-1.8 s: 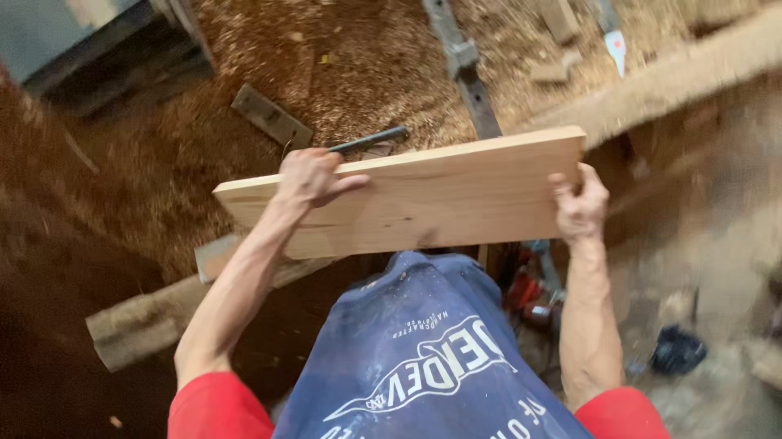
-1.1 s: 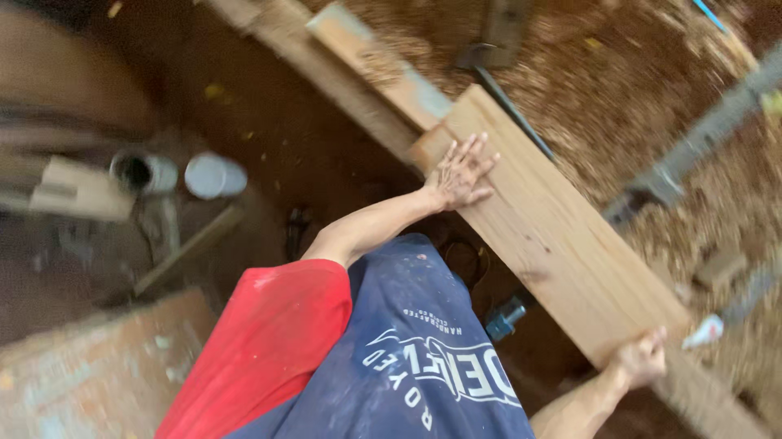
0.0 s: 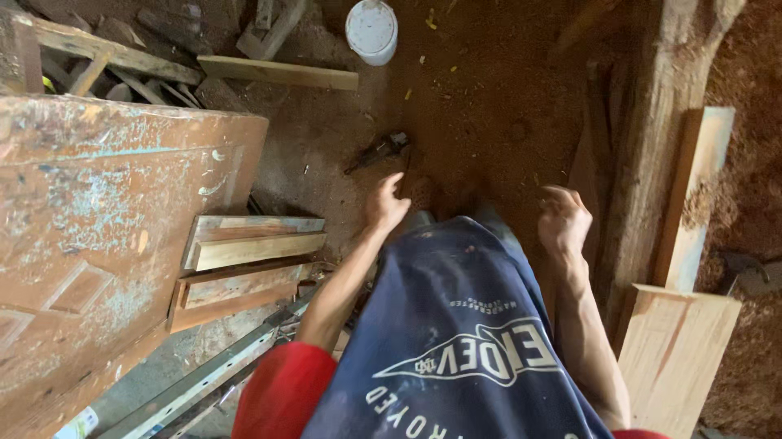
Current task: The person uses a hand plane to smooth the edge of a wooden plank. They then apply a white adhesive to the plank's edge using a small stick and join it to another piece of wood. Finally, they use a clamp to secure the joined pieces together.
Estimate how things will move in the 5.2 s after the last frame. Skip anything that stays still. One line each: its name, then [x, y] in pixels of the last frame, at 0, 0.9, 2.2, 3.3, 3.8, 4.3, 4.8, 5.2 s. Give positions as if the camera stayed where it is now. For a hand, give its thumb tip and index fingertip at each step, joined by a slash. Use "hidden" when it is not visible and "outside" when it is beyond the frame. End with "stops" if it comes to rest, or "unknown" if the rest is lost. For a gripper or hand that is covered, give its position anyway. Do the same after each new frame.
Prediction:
white plastic glue bucket: [371, 32] [371, 32] [668, 84] outside outside outside outside outside
round white bucket lid: [370, 26] [370, 26] [649, 78] outside outside outside outside hidden
left hand: [402, 202]/[398, 175] [413, 119]/[412, 127] [565, 63]/[561, 41] outside outside outside outside outside
right hand: [551, 195]/[549, 186] outside [647, 119]/[659, 125] outside outside outside outside [732, 20]/[731, 27]

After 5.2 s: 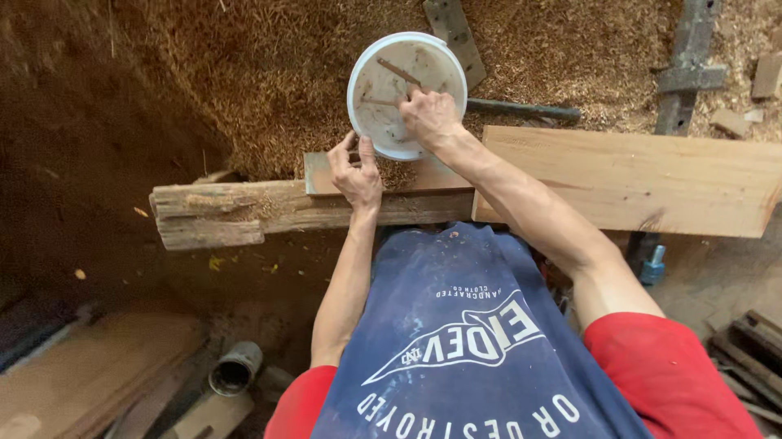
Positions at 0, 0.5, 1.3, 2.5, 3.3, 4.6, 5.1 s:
narrow wooden plank with grey patches: [409, 174] [409, 174] [409, 174] [423, 171] [365, 276] [636, 163] [647, 172]
white plastic glue bucket: [406, 95] [405, 98] [434, 63] stops
small wooden glue stick: [384, 102] [412, 110] outside outside outside outside outside
left hand: [367, 138]/[353, 134] [368, 141]/[356, 138] [470, 179]/[455, 174] [438, 201]/[416, 154] [412, 270]/[352, 252] [592, 180]/[601, 155] [580, 184]/[599, 162]
right hand: [407, 111]/[413, 104] [424, 122]/[431, 120] [594, 172]/[583, 167] [622, 154]/[618, 158] [604, 147]/[601, 151] [749, 217]/[738, 209] [746, 205]/[750, 199]

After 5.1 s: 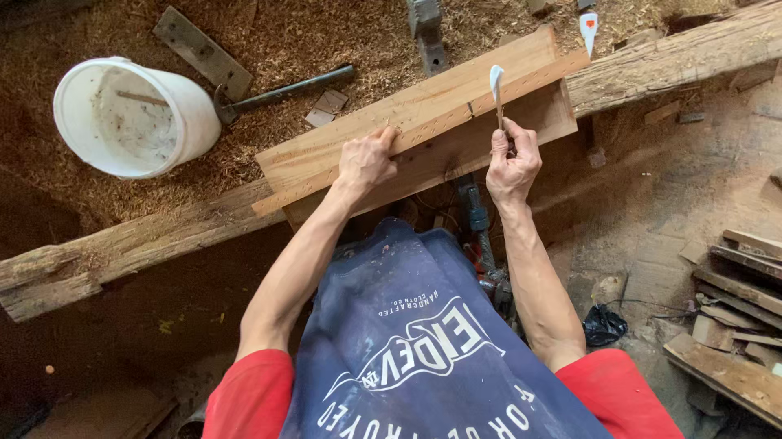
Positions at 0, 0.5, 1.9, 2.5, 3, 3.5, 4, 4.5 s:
small wooden glue stick: [499, 101] [519, 110] [601, 89] [555, 89] [605, 57] [511, 110] [493, 118] [557, 97]
right hand: [496, 128]/[503, 119] [514, 135]/[523, 131] [606, 117]/[612, 111] [557, 123]/[562, 116] [595, 105]/[602, 99] [517, 140]/[520, 132] [500, 147]/[504, 139] [554, 126]/[562, 120]

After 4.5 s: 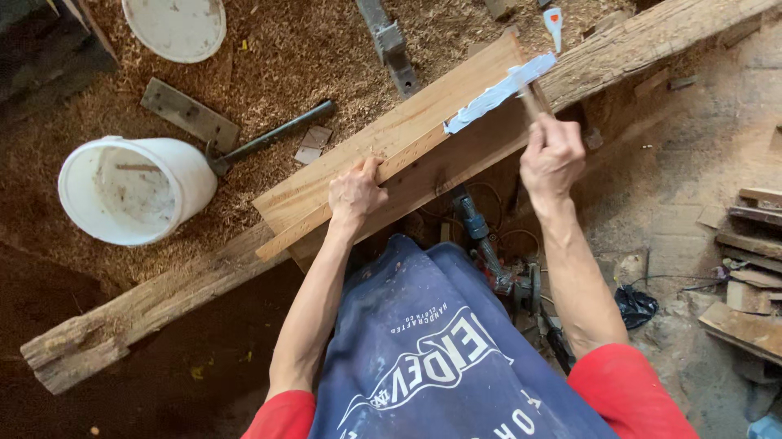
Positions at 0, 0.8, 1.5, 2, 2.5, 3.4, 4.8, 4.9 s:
small wooden glue stick: [528, 96] [536, 91] [455, 133] [543, 87] [447, 150] [506, 118] [538, 50] [496, 75]
left hand: [378, 185]/[378, 163] [382, 188]/[378, 163] [341, 217]/[330, 193] [340, 215]/[335, 191] [338, 216]/[335, 191] [340, 214]/[338, 191] [347, 214]/[339, 195] [350, 216]/[340, 195]
right hand: [532, 123]/[538, 116] [545, 123]/[548, 116] [477, 156]/[479, 148] [549, 111]/[550, 110] [467, 173]/[469, 163] [511, 148]/[515, 141] [575, 49]/[583, 53] [534, 69]/[533, 66]

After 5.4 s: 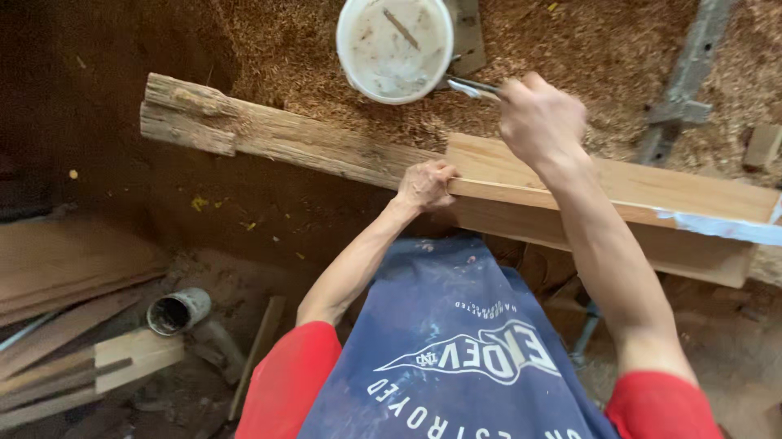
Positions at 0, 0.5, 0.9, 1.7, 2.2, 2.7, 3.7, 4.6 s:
narrow wooden plank with grey patches: [623, 213] [645, 198] [615, 196] [633, 194] [629, 195] [626, 196] stops
small wooden glue stick: [477, 90] [494, 111] [510, 131] [664, 226] [689, 227] [687, 226] [690, 229] [546, 185]
right hand: [507, 102]/[512, 104] [421, 77]/[422, 75] [533, 173]/[529, 164] [664, 254]/[670, 251] [675, 257]/[683, 255] [669, 253]/[679, 251] [678, 250]/[685, 249] [557, 214]/[561, 208]

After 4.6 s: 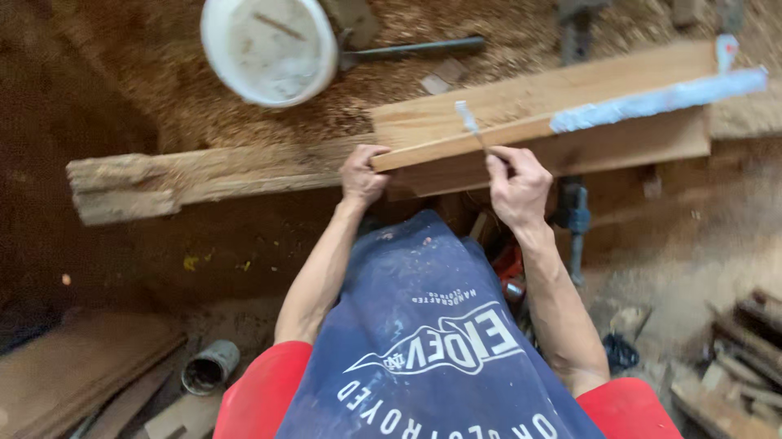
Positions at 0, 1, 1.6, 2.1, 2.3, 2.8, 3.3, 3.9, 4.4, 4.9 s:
narrow wooden plank with grey patches: [568, 121] [550, 128] [557, 123] [564, 120] [564, 123] [576, 124] [565, 127] [552, 129] [552, 128] [563, 127]
small wooden glue stick: [474, 128] [299, 73] [512, 167] [538, 154] [547, 150] [540, 147] [541, 146] [480, 164] [430, 177] [462, 162]
left hand: [392, 168]/[387, 150] [385, 171]/[393, 154] [401, 166]/[400, 147] [409, 170]/[404, 150] [410, 171]/[403, 151] [405, 173]/[405, 153] [411, 173]/[404, 154] [404, 169]/[400, 153] stops
right hand: [493, 154]/[496, 147] [331, 92]/[329, 85] [517, 195]/[519, 189] [543, 182]/[547, 177] [550, 179]/[554, 176] [529, 176]/[538, 170] [536, 178]/[541, 171] [486, 187]/[489, 180] [441, 208]/[443, 198] [467, 193]/[470, 186]

